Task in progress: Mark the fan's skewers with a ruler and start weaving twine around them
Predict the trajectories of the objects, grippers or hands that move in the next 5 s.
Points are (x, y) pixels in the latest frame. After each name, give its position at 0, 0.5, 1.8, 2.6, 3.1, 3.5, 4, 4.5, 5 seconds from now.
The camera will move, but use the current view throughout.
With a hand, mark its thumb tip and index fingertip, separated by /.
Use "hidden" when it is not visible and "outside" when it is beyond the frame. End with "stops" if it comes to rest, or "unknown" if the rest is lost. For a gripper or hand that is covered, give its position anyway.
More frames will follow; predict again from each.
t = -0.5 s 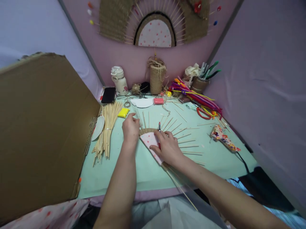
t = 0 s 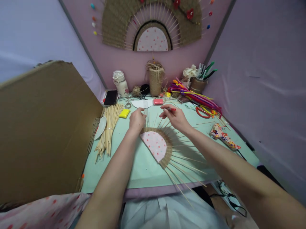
red pen: (169, 109) (158, 113) stops
left hand: (144, 115)/(144, 111) (145, 118)/(145, 114) (146, 120)/(146, 115) (146, 120)/(146, 115) (146, 120)/(146, 115) (146, 120)/(146, 115) (146, 120)/(146, 115) (146, 120)/(146, 115) (139, 117)/(138, 112)
right hand: (163, 110)/(160, 109) (154, 112)/(155, 119) (155, 112)/(155, 117) stops

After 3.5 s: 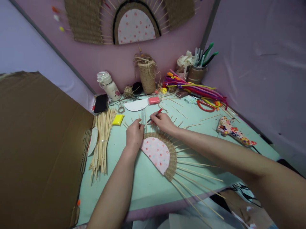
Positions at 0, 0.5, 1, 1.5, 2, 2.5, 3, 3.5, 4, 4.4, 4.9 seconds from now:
clear plastic ruler: (143, 120) (143, 119) (143, 119) (135, 120) (137, 122) (137, 122) (138, 122) stops
left hand: (143, 124)/(142, 119) (143, 124)/(142, 119) (143, 124)/(142, 119) (134, 123)/(132, 118) (137, 127)/(136, 121) (137, 126)/(137, 121) (138, 126)/(137, 121) stops
right hand: (150, 116)/(150, 121) (151, 116)/(151, 121) (151, 116)/(151, 122) (150, 115)/(149, 121) (145, 120)/(145, 125) (147, 120)/(146, 125) (147, 118)/(146, 123) stops

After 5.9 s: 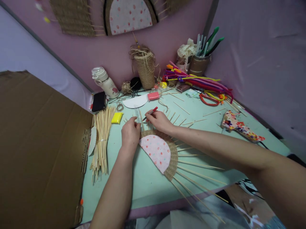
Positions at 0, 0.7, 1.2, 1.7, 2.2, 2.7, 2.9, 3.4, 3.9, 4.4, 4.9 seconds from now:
clear plastic ruler: (139, 118) (138, 118) (138, 118) (139, 119) (139, 119) (139, 118) (139, 118) (139, 119) (139, 118) (129, 120) (131, 120)
red pen: (150, 114) (150, 114) (150, 114) (150, 114) (150, 115) (151, 114) (151, 114) (151, 114) (151, 114) (146, 115) (145, 117)
left hand: (138, 123)/(137, 117) (138, 123)/(137, 117) (139, 123)/(138, 118) (139, 123)/(138, 117) (139, 123)/(138, 118) (139, 123)/(138, 117) (139, 123)/(138, 118) (139, 123)/(138, 117) (138, 123)/(137, 117) (130, 124)/(128, 119) (131, 126)/(132, 122)
right hand: (146, 114)/(146, 121) (146, 114)/(145, 120) (146, 114)/(146, 121) (146, 115)/(146, 121) (146, 115)/(146, 121) (147, 114)/(146, 121) (147, 115)/(146, 122) (147, 114)/(146, 121) (147, 114)/(147, 121) (142, 115)/(141, 121) (140, 118)/(140, 124)

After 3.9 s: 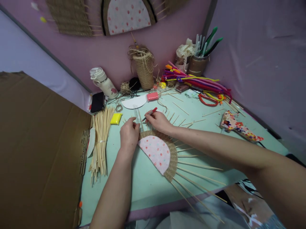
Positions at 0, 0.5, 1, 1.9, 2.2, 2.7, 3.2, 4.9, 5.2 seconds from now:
clear plastic ruler: (139, 119) (129, 121) (130, 121) stops
red pen: (150, 114) (145, 116) stops
left hand: (138, 124)/(137, 118) (129, 125)/(128, 120) (131, 127)/(131, 123) (132, 127)/(132, 122) stops
right hand: (146, 115)/(146, 122) (141, 116)/(140, 122) (140, 119)/(139, 125) (141, 118)/(140, 122) stops

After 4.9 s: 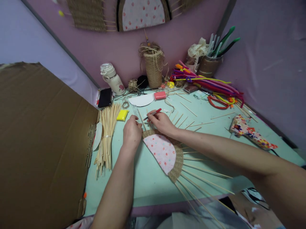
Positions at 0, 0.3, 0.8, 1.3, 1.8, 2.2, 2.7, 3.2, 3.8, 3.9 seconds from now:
clear plastic ruler: (138, 116) (138, 116) (138, 116) (138, 117) (136, 115) (132, 116) (137, 119) stops
red pen: (153, 114) (153, 114) (152, 114) (152, 115) (154, 115) (154, 124) (154, 116) (152, 118) (152, 114) (152, 114)
left hand: (139, 124)/(139, 119) (139, 124)/(139, 119) (140, 124)/(139, 119) (140, 124)/(139, 119) (137, 122)/(136, 118) (133, 122)/(132, 117) (136, 122)/(136, 117) stops
right hand: (148, 114)/(146, 119) (149, 115)/(147, 120) (148, 115)/(146, 119) (149, 115)/(147, 120) (151, 115)/(146, 113) (150, 133)/(149, 126) (150, 118)/(146, 117) (145, 117)/(141, 115) (146, 114)/(143, 117) (146, 114)/(143, 117)

